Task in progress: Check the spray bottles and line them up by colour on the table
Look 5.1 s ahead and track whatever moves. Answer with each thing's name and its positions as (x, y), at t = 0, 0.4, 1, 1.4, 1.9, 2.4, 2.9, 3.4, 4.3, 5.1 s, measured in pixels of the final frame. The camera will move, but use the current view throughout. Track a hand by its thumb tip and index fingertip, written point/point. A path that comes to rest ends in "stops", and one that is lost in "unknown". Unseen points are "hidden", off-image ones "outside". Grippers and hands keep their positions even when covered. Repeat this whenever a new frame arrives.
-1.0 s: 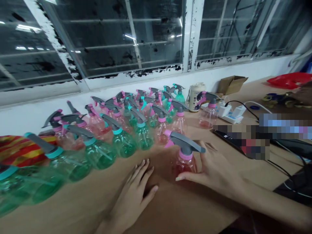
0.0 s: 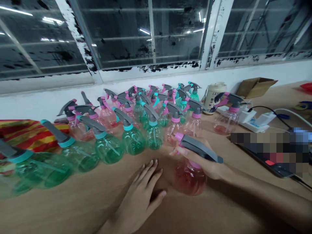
pink spray bottle with grey trigger head: (191, 170) (182, 168) (177, 166) (177, 165) (180, 166) (178, 162) (178, 161) (180, 162) (181, 152) (180, 164)
right hand: (178, 150)/(178, 157) (170, 153)/(170, 157) (166, 152)/(170, 154) (166, 150)/(165, 152) (168, 149)/(176, 156) (166, 147)/(164, 140) (167, 147)/(170, 148) (168, 145)/(172, 149) (173, 135)/(166, 133) (167, 151)/(166, 151)

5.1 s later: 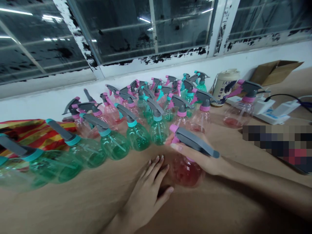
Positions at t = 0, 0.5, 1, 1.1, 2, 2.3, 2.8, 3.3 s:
pink spray bottle with grey trigger head: (188, 162) (189, 170) (187, 169) (187, 169) (187, 170) (189, 170) (193, 169) (224, 155)
right hand: (174, 147)/(172, 148) (173, 156)/(174, 160) (172, 155)/(171, 154) (172, 154)/(171, 152) (171, 152)/(179, 156) (174, 152)/(182, 156) (184, 171)/(181, 143) (225, 158)/(220, 142)

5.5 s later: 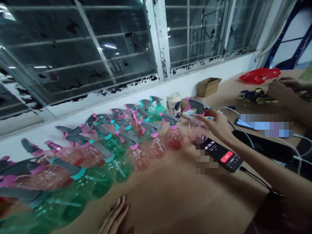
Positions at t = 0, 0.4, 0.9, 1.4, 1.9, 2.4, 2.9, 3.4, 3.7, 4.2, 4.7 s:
pale pink spray bottle with grey trigger head: (197, 125) (181, 174) outside outside outside outside outside outside outside outside outside
right hand: (196, 114)/(198, 114) (176, 161)/(174, 148) (111, 223)/(117, 194) outside/(112, 206) outside outside/(87, 230) outside/(89, 230) outside/(88, 233) outside/(85, 229) outside outside/(83, 230)

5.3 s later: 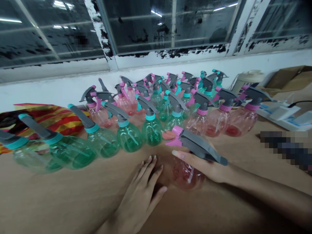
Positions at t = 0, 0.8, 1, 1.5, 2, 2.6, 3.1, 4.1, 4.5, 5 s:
right hand: (176, 153)/(172, 147) (174, 153)/(174, 154) (174, 152)/(177, 156) (176, 152)/(176, 150) (176, 151)/(176, 149) (177, 152)/(176, 152) (177, 150)/(176, 150) (181, 150)/(181, 149) (178, 149)/(171, 143) (175, 151)/(178, 154)

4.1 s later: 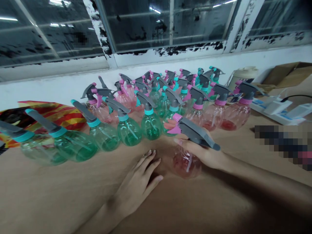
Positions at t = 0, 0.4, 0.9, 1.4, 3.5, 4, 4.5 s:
pale pink spray bottle with grey trigger head: (188, 153) (188, 153) (187, 154) (188, 155) (257, 102) (258, 106) (258, 106)
right hand: (176, 140)/(177, 140) (173, 138)/(167, 134) (170, 140)/(174, 143) (180, 158)/(173, 126) (261, 96)/(255, 97) (267, 105)/(271, 98) (206, 154)/(202, 144)

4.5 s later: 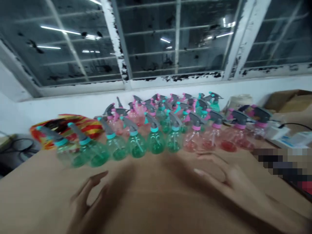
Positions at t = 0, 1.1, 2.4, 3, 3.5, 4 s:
green spray bottle with grey trigger head: (66, 150) hidden (185, 176) (188, 168) stops
right hand: (201, 171)/(199, 162) (120, 228)/(122, 220) (173, 161)/(168, 148) (182, 157)/(171, 151) (178, 155)/(175, 154) (178, 155)/(173, 147)

